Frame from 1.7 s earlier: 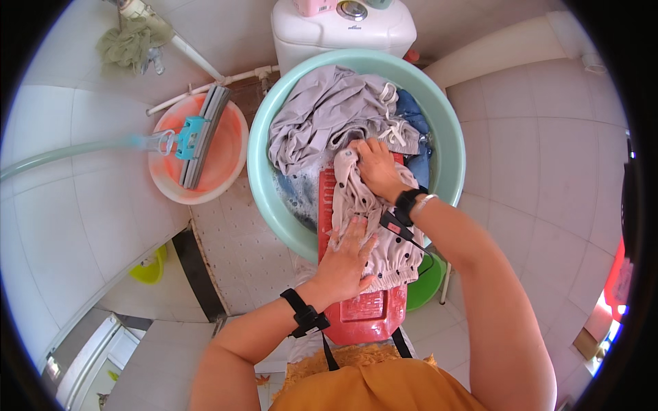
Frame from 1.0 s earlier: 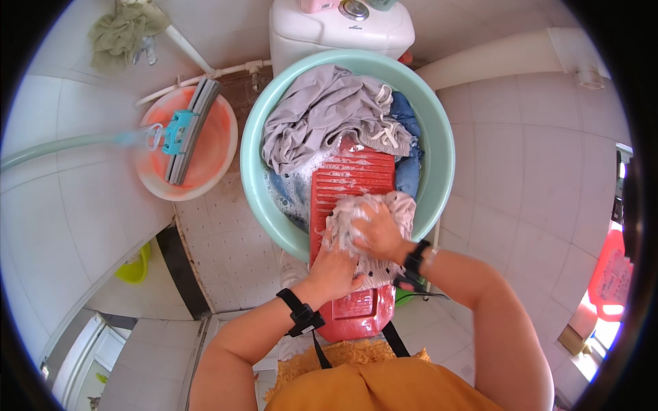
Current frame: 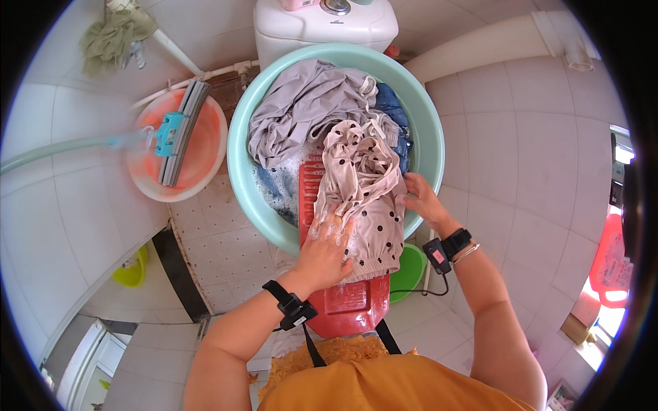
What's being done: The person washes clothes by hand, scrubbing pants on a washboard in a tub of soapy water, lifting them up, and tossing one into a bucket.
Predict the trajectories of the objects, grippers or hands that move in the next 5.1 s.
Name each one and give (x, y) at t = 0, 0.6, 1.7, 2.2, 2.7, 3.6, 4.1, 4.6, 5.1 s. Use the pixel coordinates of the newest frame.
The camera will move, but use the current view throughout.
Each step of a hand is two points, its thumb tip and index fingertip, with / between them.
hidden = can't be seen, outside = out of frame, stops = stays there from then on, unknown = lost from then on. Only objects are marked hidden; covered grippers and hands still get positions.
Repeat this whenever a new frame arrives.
pale pink polka-dot pants: (360, 197) (351, 193) (339, 204) (338, 204) (339, 178) (331, 207) (341, 173) stops
left hand: (349, 257)/(349, 216) (344, 252)/(343, 214) (336, 259)/(352, 226) (345, 266)/(350, 235) (330, 192)/(325, 169) (335, 222)/(330, 195) (338, 197)/(335, 171) (345, 192)/(338, 176) (345, 194)/(342, 175)
right hand: (398, 186)/(400, 172) (370, 227)/(365, 213) (336, 177)/(326, 160) (336, 172)/(324, 148) (339, 161)/(337, 145) (344, 228)/(338, 210) (347, 185)/(352, 168) (350, 183)/(355, 173) (353, 178)/(353, 175)

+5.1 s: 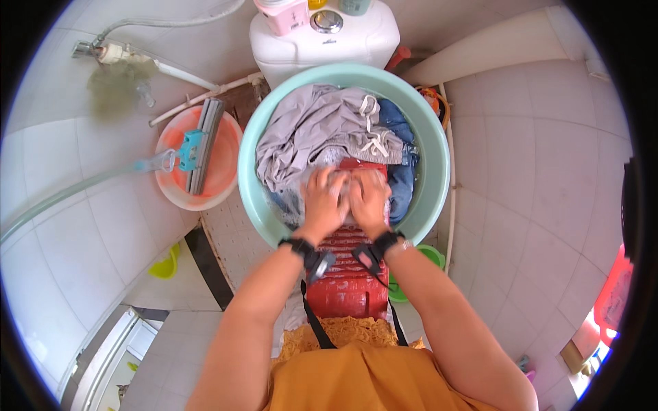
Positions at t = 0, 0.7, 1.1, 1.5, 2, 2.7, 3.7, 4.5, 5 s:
pale pink polka-dot pants: (344, 193) (348, 228) (352, 231) (354, 195) (348, 196) (350, 219) (345, 216) (347, 212) (343, 227)
left hand: (349, 212)/(347, 194) (350, 232)/(347, 219) (354, 254)/(350, 237) (349, 198)/(347, 174) (344, 193)/(342, 176) (345, 243)/(344, 230) (349, 234)/(345, 218) (348, 212)/(348, 198) (342, 232)/(341, 218)
right hand: (356, 199)/(357, 194) (350, 224)/(353, 221) (352, 251)/(356, 245) (358, 182)/(359, 174) (355, 178)/(361, 170) (349, 242)/(350, 232) (348, 233)/(350, 224) (353, 196)/(356, 193) (345, 233)/(347, 223)

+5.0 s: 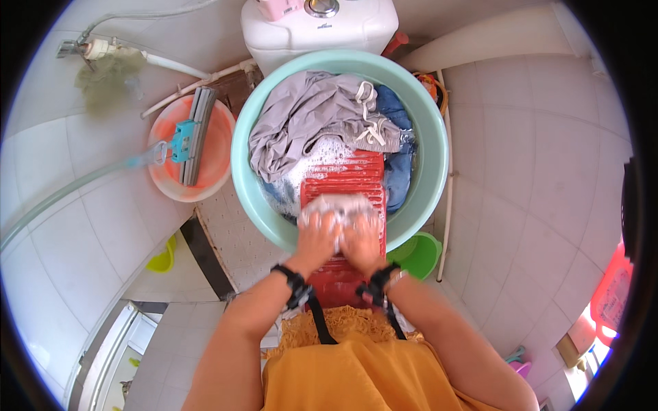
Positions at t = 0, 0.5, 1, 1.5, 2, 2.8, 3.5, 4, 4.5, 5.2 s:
pale pink polka-dot pants: (338, 213) (339, 211) (340, 206) (340, 194) (338, 185) (341, 210) (339, 183) (345, 203) (345, 192) (362, 125)
left hand: (337, 218)/(336, 204) (341, 223)/(333, 211) (342, 225)/(336, 215) (343, 211)/(335, 195) (343, 200)/(337, 188) (341, 202)/(338, 190) (337, 172)/(331, 157) (348, 212)/(340, 199) (348, 168)/(341, 154) (345, 140)/(343, 112)
right hand: (340, 219)/(342, 208) (342, 217)/(347, 214) (344, 219)/(346, 210) (343, 203)/(347, 195) (350, 190)/(352, 181) (339, 197)/(343, 192) (346, 163)/(353, 158) (345, 213)/(347, 206) (382, 163)/(375, 165) (361, 131)/(366, 120)

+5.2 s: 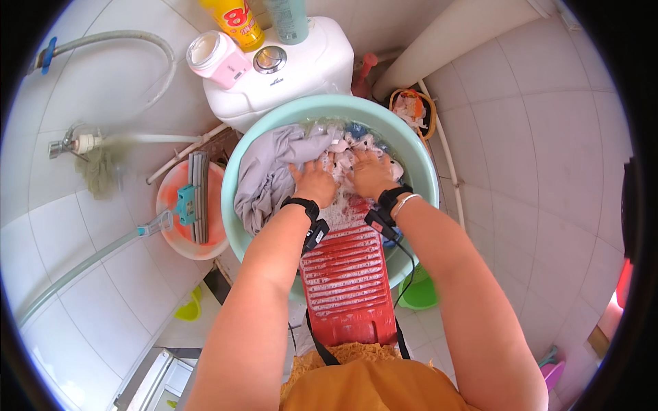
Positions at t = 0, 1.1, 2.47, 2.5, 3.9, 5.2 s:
pale pink polka-dot pants: (347, 164) (346, 166) (331, 242) stops
left hand: (333, 184)/(326, 155) (353, 195)/(341, 164) (339, 264)/(332, 248) (339, 272)/(332, 256) (332, 239)/(329, 228) (338, 253)/(327, 232)
right hand: (346, 171)/(351, 158) (358, 188)/(353, 165) (339, 243)/(339, 231) (340, 255)/(339, 243) (335, 234)/(339, 231) (345, 244)/(344, 236)

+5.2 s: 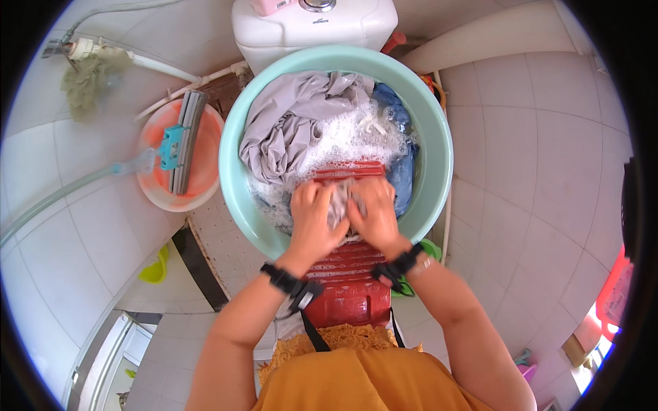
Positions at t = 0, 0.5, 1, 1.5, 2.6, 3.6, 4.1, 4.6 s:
pale pink polka-dot pants: (340, 203) (337, 194) (342, 194) (343, 199) (341, 189) (337, 204) (342, 224) (349, 231)
left hand: (343, 214)/(336, 188) (341, 202)/(334, 182) (341, 182)/(337, 164) (346, 193)/(340, 179) (339, 186)/(334, 171) (341, 212)/(336, 194) (339, 227)/(336, 213) (351, 228)/(342, 219)
right hand: (352, 205)/(353, 195) (352, 189)/(352, 178) (349, 177)/(354, 172) (349, 182)/(352, 180) (345, 177)/(351, 164) (342, 193)/(347, 189) (343, 220)/(347, 212) (352, 225)/(355, 221)

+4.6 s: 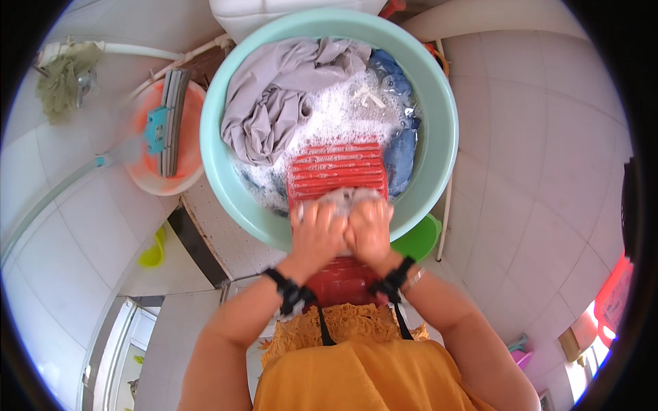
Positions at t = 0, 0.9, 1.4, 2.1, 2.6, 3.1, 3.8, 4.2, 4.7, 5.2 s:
pale pink polka-dot pants: (344, 208) (339, 203) (345, 187) (353, 162) (358, 162) (360, 158) (366, 168) (321, 81) (333, 100) (330, 95)
left hand: (346, 204)/(337, 195) (339, 186)/(334, 190) (301, 205)/(285, 183) (304, 256)/(312, 248) (267, 250)/(250, 223) (310, 221)/(315, 206) (326, 160)/(311, 101) (313, 129)/(322, 90) (315, 102)/(313, 87) (321, 102)/(316, 88)
right hand: (347, 202)/(350, 197) (340, 198)/(337, 190) (395, 187)/(400, 174) (416, 190)/(429, 166) (430, 179)/(427, 143) (383, 209)/(358, 186) (415, 175)/(415, 114) (352, 108)/(344, 80) (342, 109)/(344, 110) (349, 96)/(348, 86)

